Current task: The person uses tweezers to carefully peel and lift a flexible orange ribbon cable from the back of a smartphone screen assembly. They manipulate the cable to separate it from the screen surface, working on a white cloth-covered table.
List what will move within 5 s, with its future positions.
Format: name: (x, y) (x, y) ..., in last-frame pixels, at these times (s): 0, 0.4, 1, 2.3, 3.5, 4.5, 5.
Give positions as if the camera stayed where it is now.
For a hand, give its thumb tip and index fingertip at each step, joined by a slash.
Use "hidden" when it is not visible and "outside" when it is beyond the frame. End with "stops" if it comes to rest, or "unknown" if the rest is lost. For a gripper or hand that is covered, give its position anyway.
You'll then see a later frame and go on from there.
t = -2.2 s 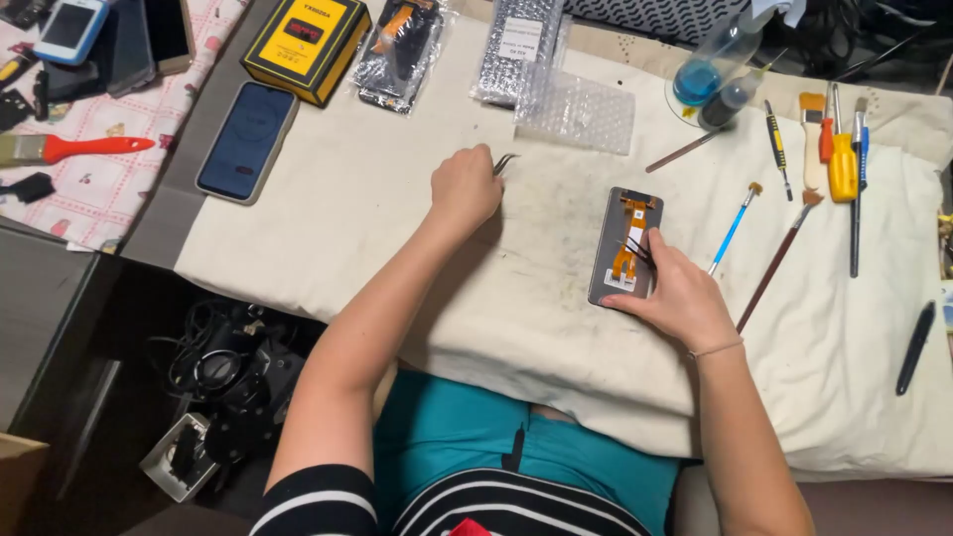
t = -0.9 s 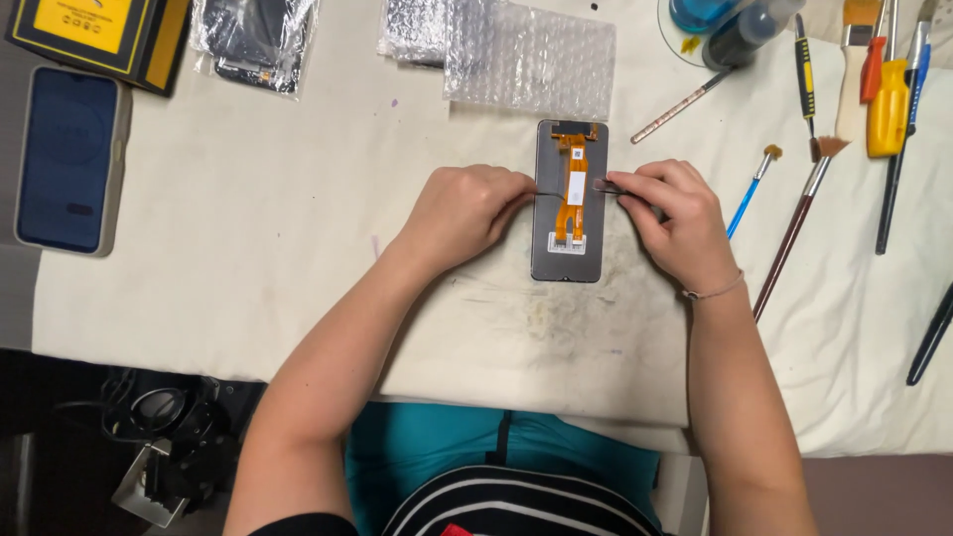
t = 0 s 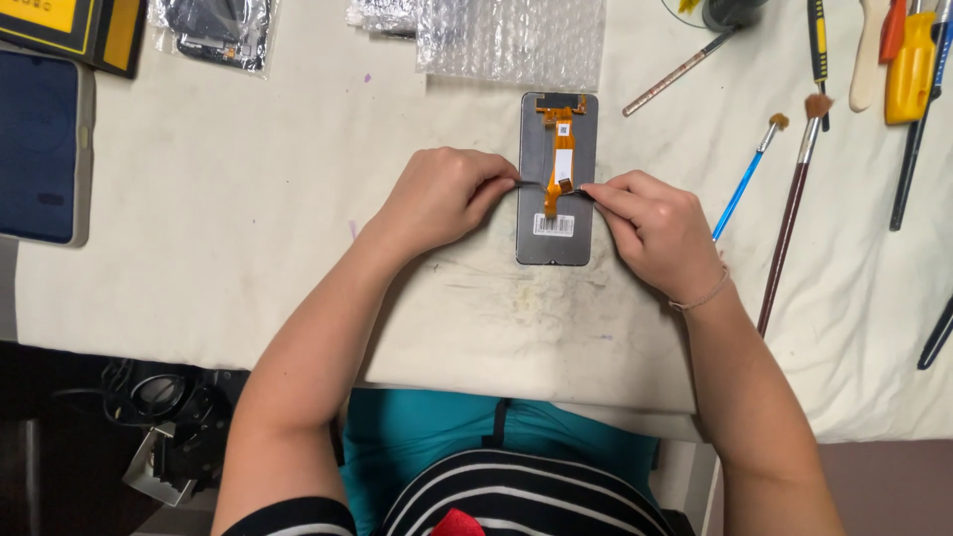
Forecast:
black curved tweezers: (517, 182) (529, 167) (536, 167) (535, 185) stops
black curved tweezers: (593, 192) (591, 188) (586, 187) (593, 171) (590, 176) stops
left hand: (508, 177)/(512, 182) (515, 171)/(524, 165) (522, 171)/(531, 165) (533, 179)/(508, 183) (531, 184)/(516, 193) stops
right hand: (603, 198)/(586, 193) (602, 199)/(586, 186) (601, 200)/(583, 186) (608, 169)/(591, 167) (603, 174)/(589, 168) stops

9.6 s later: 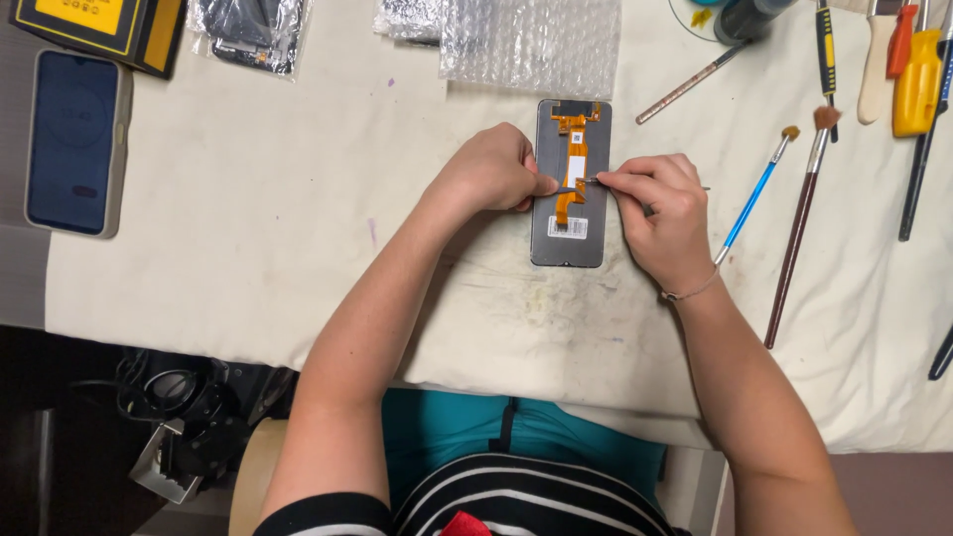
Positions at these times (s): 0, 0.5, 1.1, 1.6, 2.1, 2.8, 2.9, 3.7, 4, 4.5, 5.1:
black curved tweezers: (557, 192) (557, 192) (557, 192) (557, 191) (550, 177) (530, 188) stops
black curved tweezers: (603, 182) (602, 182) (616, 181) (601, 216) (599, 216) (611, 211) (613, 208) stops
left hand: (547, 190)/(535, 199) (547, 189)/(533, 198) (546, 187)/(531, 195) (547, 190)/(531, 198) (541, 178)/(523, 190) (518, 198)/(520, 199) (516, 193)/(518, 194) stops
right hand: (618, 177)/(601, 176) (618, 179)/(598, 178) (630, 178)/(614, 177) (612, 214)/(592, 210) (592, 210)/(577, 205) (593, 206)/(581, 192) (594, 206)/(583, 192) (596, 204)/(584, 192) (594, 205)/(583, 192) (595, 206)/(584, 192) (610, 207)/(597, 193)

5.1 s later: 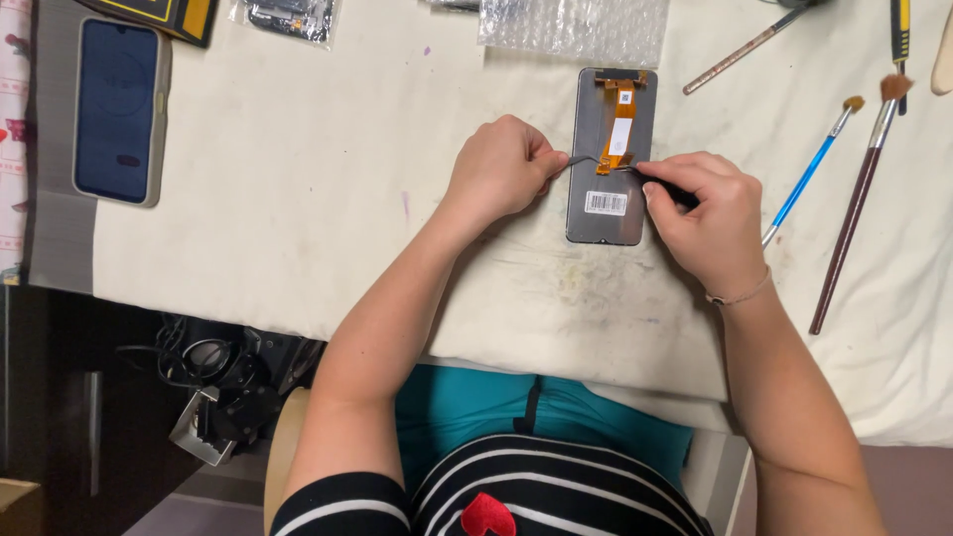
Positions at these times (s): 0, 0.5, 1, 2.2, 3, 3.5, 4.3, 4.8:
black curved tweezers: (663, 183) (657, 183) (653, 182) (654, 183) (650, 181) (651, 182) (701, 161) (725, 162)
right hand: (651, 183)/(639, 168) (651, 172)/(634, 160) (651, 171)/(634, 159) (655, 172)/(637, 166) (652, 168)/(633, 162) (656, 171)/(636, 164) (718, 147)/(699, 133) (707, 153)/(725, 121)

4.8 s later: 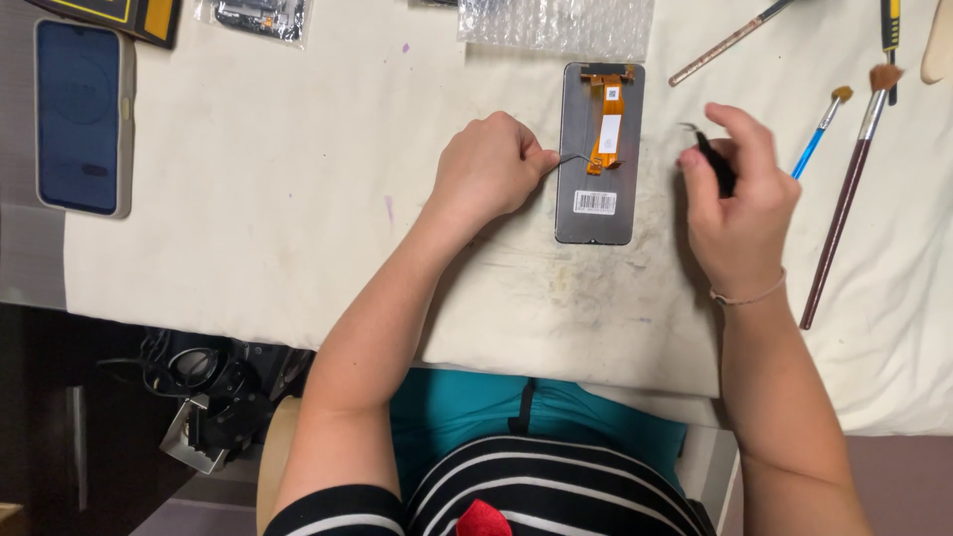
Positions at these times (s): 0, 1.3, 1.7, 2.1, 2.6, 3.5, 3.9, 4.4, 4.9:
black curved tweezers: (563, 158) (563, 160) (563, 160) (563, 161) (552, 111) (559, 110) (577, 89) stops
black curved tweezers: (715, 159) (633, 173) (632, 175) (634, 173) (681, 167) (628, 107) stops
left hand: (553, 155)/(523, 183) (546, 158)/(535, 182) (545, 157)/(534, 183) (547, 159)/(535, 183) (554, 119)/(549, 121) (551, 109)/(556, 112) (550, 98)/(578, 85) stops
right hand: (696, 150)/(713, 117) (635, 166)/(622, 160) (637, 167)/(626, 163) (640, 170)/(630, 163) (685, 169)/(675, 154) (637, 105)/(618, 97) stops

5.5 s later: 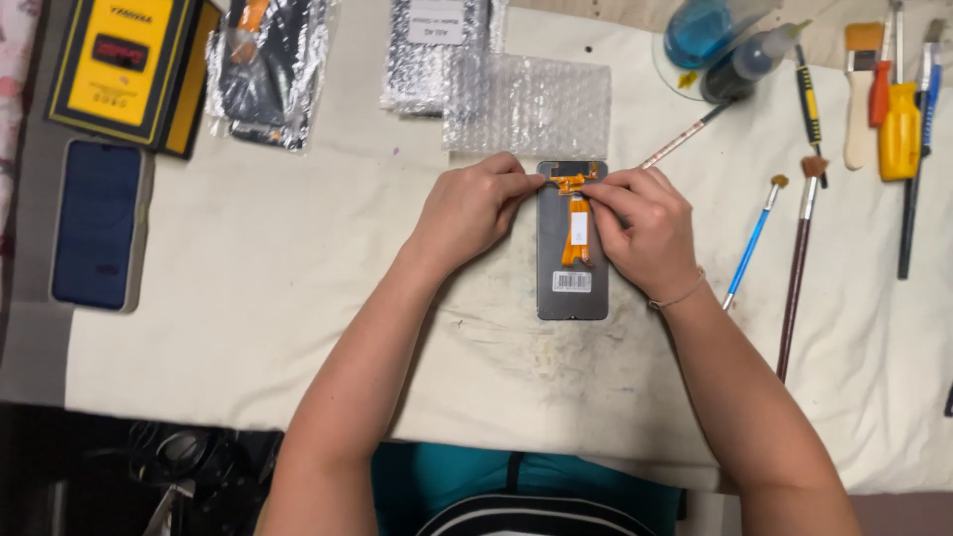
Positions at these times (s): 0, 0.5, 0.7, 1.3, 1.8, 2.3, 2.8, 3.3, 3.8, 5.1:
black curved tweezers: (593, 199) (591, 199) (593, 198) (592, 198) (593, 197) (591, 199) (638, 174) (620, 187) (601, 197) (590, 203)
right hand: (597, 194)/(587, 190) (597, 195)/(584, 190) (598, 193)/(583, 189) (597, 193)/(583, 189) (596, 193)/(581, 186) (596, 192)/(580, 188) (637, 173)/(627, 158) (613, 184)/(605, 173) (599, 192)/(589, 184) (592, 196)/(579, 194)

